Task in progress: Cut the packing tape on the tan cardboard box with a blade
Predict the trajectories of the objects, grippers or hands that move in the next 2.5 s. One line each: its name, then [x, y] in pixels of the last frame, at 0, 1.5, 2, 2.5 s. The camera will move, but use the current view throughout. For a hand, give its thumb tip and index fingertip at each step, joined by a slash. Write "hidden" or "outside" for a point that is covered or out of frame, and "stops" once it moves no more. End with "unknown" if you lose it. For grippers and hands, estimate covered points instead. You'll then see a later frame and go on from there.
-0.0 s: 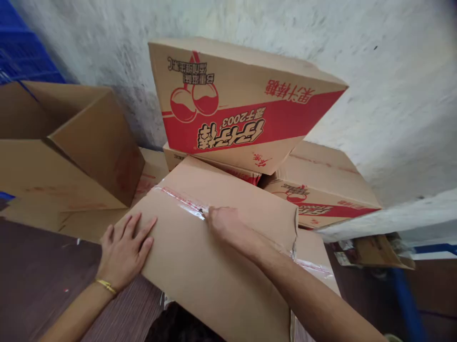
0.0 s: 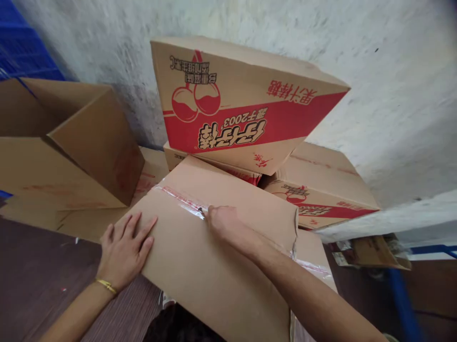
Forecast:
plain tan taped cardboard box: [218, 237] hidden hidden [226, 243]
small blade with pale green handle: [204, 212] [263, 243] [311, 269] [287, 258]
right hand: [210, 217]/[211, 218] [280, 252]/[275, 251] [341, 291]/[331, 289] [291, 266]/[283, 267]

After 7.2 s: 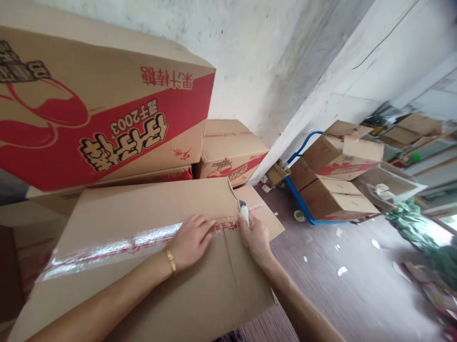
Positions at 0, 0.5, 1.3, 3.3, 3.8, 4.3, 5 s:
plain tan taped cardboard box: [146, 256] [150, 249] [149, 252] hidden hidden hidden [172, 283]
small blade with pale green handle: [244, 212] [244, 217] [250, 225] [274, 211] [259, 243] [340, 303] [99, 231]
left hand: [210, 232]/[215, 228] [232, 228]/[234, 228] [233, 240]/[227, 237] unknown
right hand: [240, 214]/[239, 223] [240, 219]/[239, 223] [244, 226]/[241, 232] [268, 210]/[260, 206] [251, 250]/[249, 241] [312, 289]/[299, 282] [113, 235]/[110, 236]

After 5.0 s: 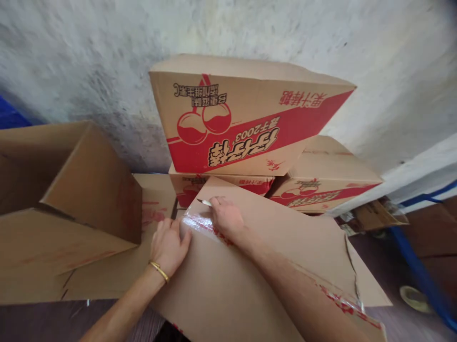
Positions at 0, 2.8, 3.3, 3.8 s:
plain tan taped cardboard box: [257, 271] [237, 257] [244, 254] [239, 251]
small blade with pale green handle: [206, 202] [292, 256] [292, 264] [292, 255]
right hand: [214, 209]/[210, 209] [291, 262]/[300, 267] [312, 276]/[304, 275] [302, 265]/[298, 268]

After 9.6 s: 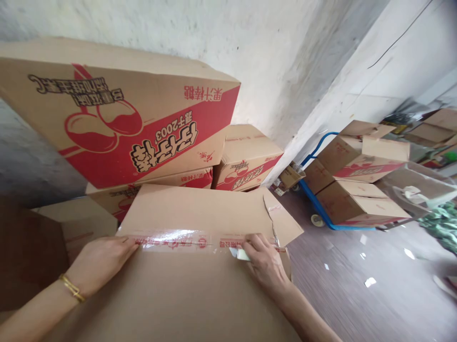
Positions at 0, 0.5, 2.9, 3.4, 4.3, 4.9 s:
plain tan taped cardboard box: [193, 264] [191, 269] [244, 229] [209, 244] [186, 250] [192, 249]
small blade with pale green handle: [241, 254] [208, 283] [286, 250] [294, 262] [288, 255] [273, 241]
left hand: [136, 244]/[134, 250] [182, 243]/[191, 224] unknown
right hand: [244, 249]/[238, 253] [214, 271]/[207, 262] [281, 247]/[283, 236] [293, 259]/[286, 263] [286, 255]/[282, 261] [274, 239]/[269, 229]

